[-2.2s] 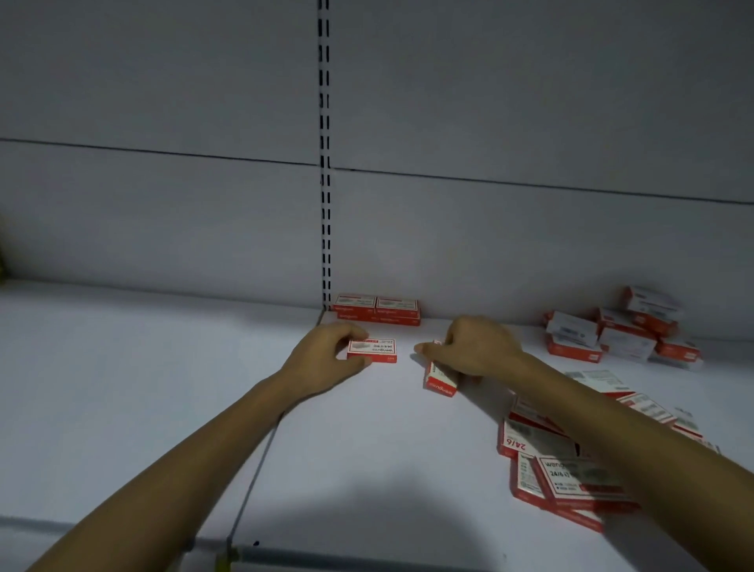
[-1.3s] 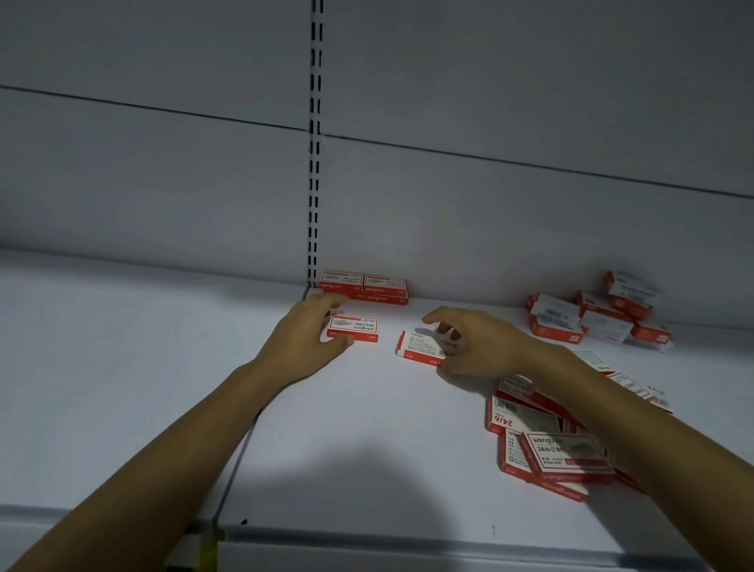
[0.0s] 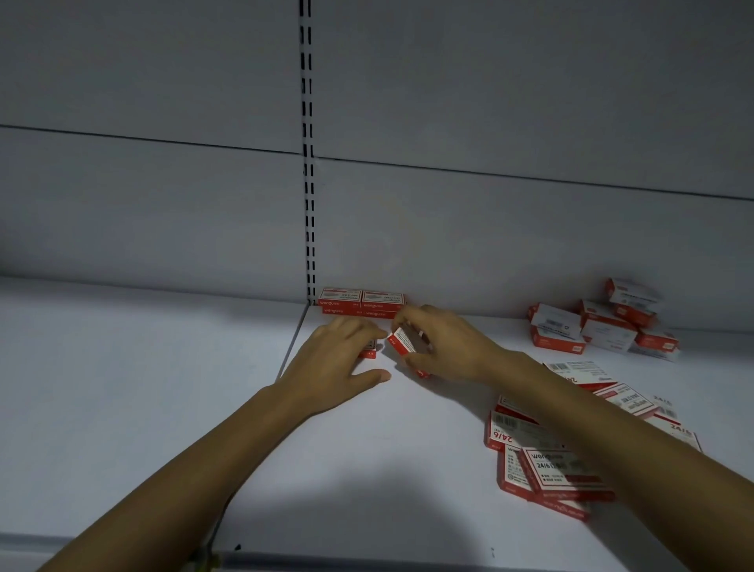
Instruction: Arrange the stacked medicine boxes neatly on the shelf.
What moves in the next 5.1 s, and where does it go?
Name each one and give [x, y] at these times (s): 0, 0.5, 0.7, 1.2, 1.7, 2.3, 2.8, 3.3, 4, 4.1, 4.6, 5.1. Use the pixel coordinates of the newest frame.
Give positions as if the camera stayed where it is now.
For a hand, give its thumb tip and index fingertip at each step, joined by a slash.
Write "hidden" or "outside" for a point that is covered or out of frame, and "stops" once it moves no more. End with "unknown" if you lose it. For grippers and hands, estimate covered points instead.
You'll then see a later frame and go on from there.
small red and white box: [366, 349] [362, 347] [360, 347] [356, 345] [343, 331] [340, 318] stops
small red and white box: [408, 351] [426, 345] [433, 350] [405, 349] [380, 325] stops
small red and white box: [565, 473] [565, 473] [565, 473] [565, 473] [565, 473] [565, 473] [565, 473] [565, 473] [561, 470] [565, 465] [531, 450] [490, 423]
small red and white box: [628, 400] [628, 400] [628, 400] [628, 400] [628, 400] [628, 400] [628, 400] [628, 400] [628, 400] [628, 400] [601, 409] [621, 432]
left hand: [392, 370]/[387, 331] [419, 368]/[414, 344] [419, 370]/[420, 347] [369, 360]/[360, 309] [345, 340]/[347, 301] [338, 323]/[334, 302] [352, 332]/[349, 296] [544, 418]/[526, 380] [581, 492]/[544, 424] [593, 493]/[553, 423] [547, 478]/[532, 422] [514, 435]/[480, 381]
right hand: [399, 354]/[395, 326] [416, 350]/[426, 313] [427, 361]/[436, 326] [408, 353]/[416, 335] [383, 323]/[391, 323] [385, 320]/[395, 311] [411, 327]/[421, 312] [589, 407]/[589, 390] [636, 486]/[646, 458] [633, 484]/[646, 456] [569, 425]/[578, 374] [582, 435]/[601, 388]

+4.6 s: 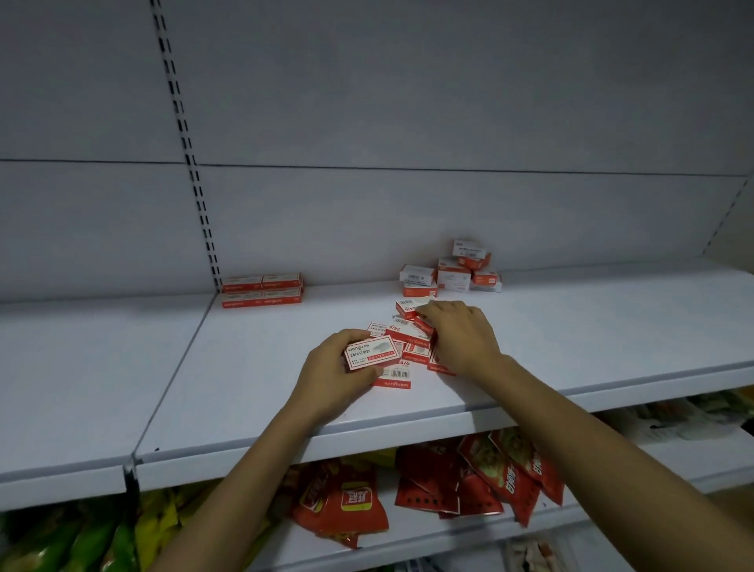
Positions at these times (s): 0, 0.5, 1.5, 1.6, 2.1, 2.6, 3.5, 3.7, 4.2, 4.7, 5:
small red and white box: [371, 351] [344, 340] [239, 336] [242, 337] [252, 338] [240, 291] stops
small red and white box: [424, 321] [421, 326] [281, 297] [282, 301] [283, 293] stops
left hand: [382, 366]/[374, 335] [361, 345]/[338, 315] [254, 314]/[249, 315] [239, 306]/[250, 305] [239, 342]/[250, 326] [230, 298]/[235, 281] [237, 299]/[228, 277] [236, 300]/[229, 280] [232, 296]/[224, 267] [408, 358]/[397, 315] [415, 384]/[402, 353]
right hand: [407, 337]/[414, 303] [400, 334]/[415, 304] [272, 308]/[273, 286] [270, 318]/[273, 294] [280, 302]/[279, 286] [277, 296]/[290, 273] [282, 297]/[297, 283] [282, 298]/[294, 285] [281, 303]/[295, 278] [415, 330]/[420, 319] [435, 368]/[456, 333]

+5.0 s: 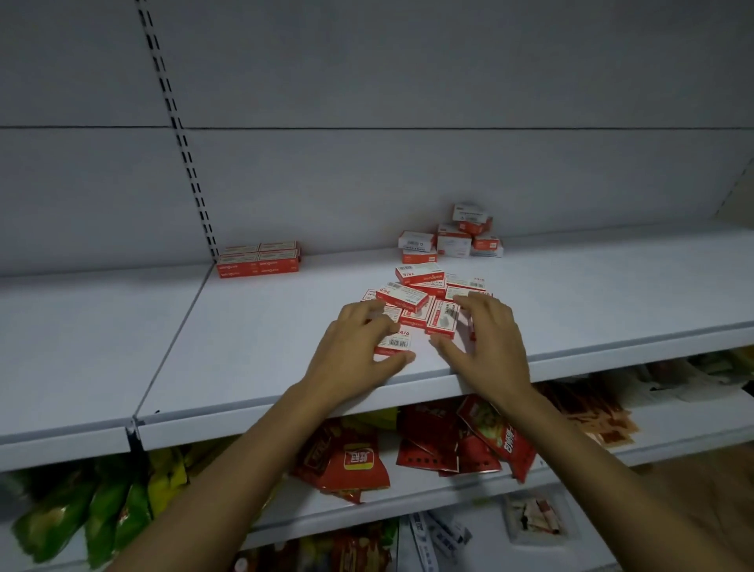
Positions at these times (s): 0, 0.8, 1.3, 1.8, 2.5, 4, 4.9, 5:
small red and white box: [390, 342] [375, 324] [343, 312] [259, 303] [244, 287] stops
small red and white box: [474, 327] [487, 337] [439, 311] [302, 278] [283, 273] [286, 284] [279, 279] [277, 277]
left hand: [412, 347]/[400, 317] [397, 322]/[389, 319] [332, 281]/[352, 284] [265, 292]/[262, 281] [247, 282]/[244, 274] [242, 289]/[234, 248] [239, 292]/[241, 269] [239, 292]/[240, 267]
right hand: [433, 332]/[455, 297] [476, 341]/[478, 323] [467, 297]/[446, 298] [303, 283]/[307, 269] [286, 275]/[279, 268] [272, 291]/[283, 271] [281, 286]/[284, 261] [278, 284]/[283, 259]

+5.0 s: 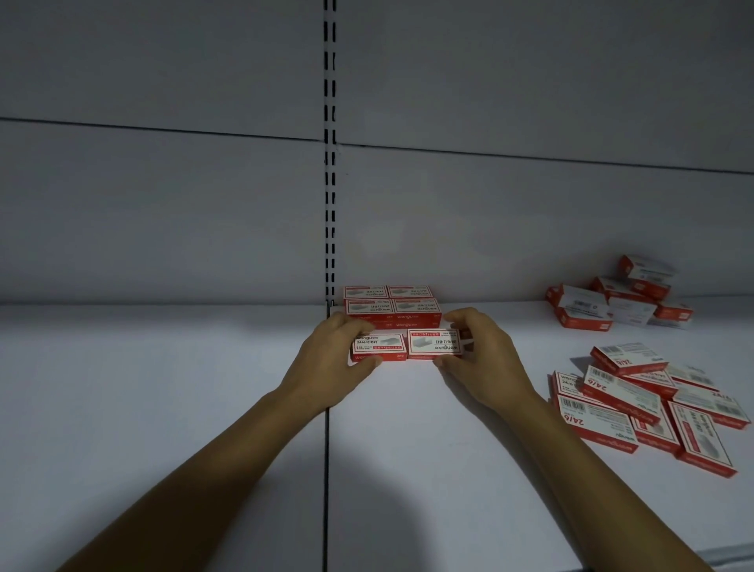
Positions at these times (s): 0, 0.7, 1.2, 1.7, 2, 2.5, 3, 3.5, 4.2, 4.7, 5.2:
small red and white box: [379, 344] [378, 345] [381, 346] [386, 351] [384, 366] [386, 357] [376, 342] [375, 333] [375, 333] [379, 337] [373, 332]
small red and white box: [434, 343] [436, 343] [431, 359] [438, 353] [434, 354] [432, 343] [437, 344] [424, 334] [438, 355] [448, 367] [421, 332]
left hand: [380, 355]/[378, 322] [380, 356]/[373, 310] [387, 360]/[377, 321] [388, 363]/[386, 316] [388, 349]/[391, 337] [385, 371]/[379, 310] [375, 353]/[367, 313] [382, 337]/[359, 290] [382, 339]/[351, 301] [376, 346]/[372, 327] [373, 339]/[364, 310]
right hand: [432, 351]/[439, 318] [442, 338]/[441, 324] [398, 368]/[424, 350] [424, 364]/[432, 340] [416, 355]/[439, 337] [436, 358]/[445, 326] [453, 347]/[444, 326] [430, 334]/[437, 314] [415, 366]/[442, 338] [451, 364]/[443, 336] [412, 338]/[420, 325]

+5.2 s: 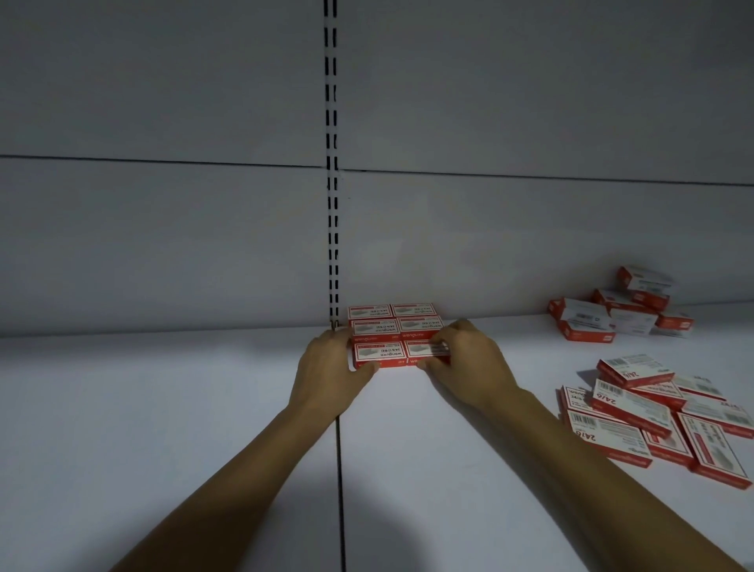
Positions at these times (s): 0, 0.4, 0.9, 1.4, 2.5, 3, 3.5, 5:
small red and white box: [608, 436] [608, 436] [608, 436] [608, 436] [569, 442] [569, 427] [441, 462] [378, 347]
small red and white box: [713, 448] [713, 448] [713, 448] [713, 448] [705, 482] [669, 500] [525, 421] [430, 342]
left hand: [380, 359]/[370, 331] [381, 358]/[367, 332] [550, 400]/[532, 341] [664, 454]/[588, 381] [588, 434]/[565, 441] [585, 442]/[577, 425] [453, 462]/[427, 421] [391, 361]/[366, 313]
right hand: [418, 357]/[426, 344] [415, 360]/[421, 344] [572, 412]/[561, 374] [706, 478]/[697, 398] [730, 509]/[686, 455] [684, 532]/[651, 468] [528, 438]/[512, 389] [427, 348]/[436, 320]

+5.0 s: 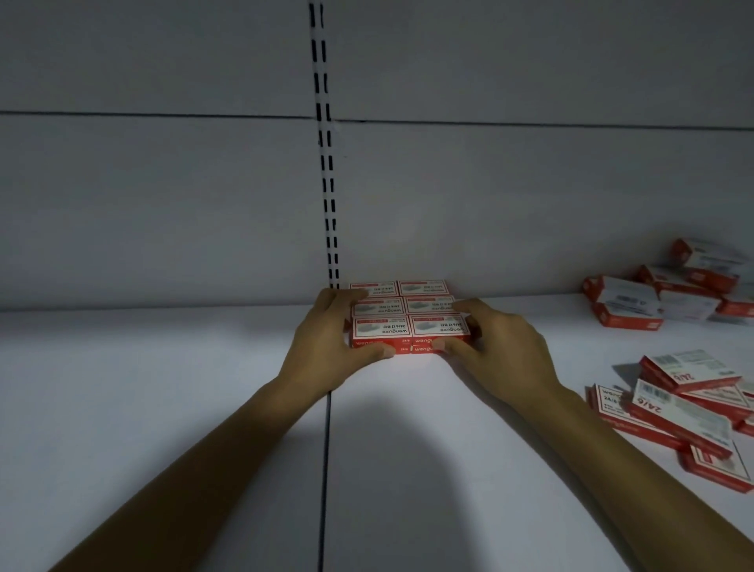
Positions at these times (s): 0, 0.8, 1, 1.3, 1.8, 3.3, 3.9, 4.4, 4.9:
small red and white box: [681, 416] [681, 416] [681, 416] [693, 425] [675, 434] [405, 416] [405, 362] [391, 370] [381, 358]
small red and white box: outside outside outside outside outside [551, 435] [462, 382] [465, 367] [472, 378]
left hand: [394, 347]/[367, 291] [621, 405]/[586, 333] outside/[713, 382] outside/[718, 398] outside/[694, 408] [456, 416]/[441, 388] [400, 359]/[390, 344] [394, 373]/[395, 365] [388, 365]/[381, 327]
right hand: [435, 334]/[448, 301] [663, 434]/[650, 383] outside outside outside [526, 453]/[537, 419] [442, 408]/[455, 367] [464, 366]/[455, 342] [468, 387]/[474, 378]

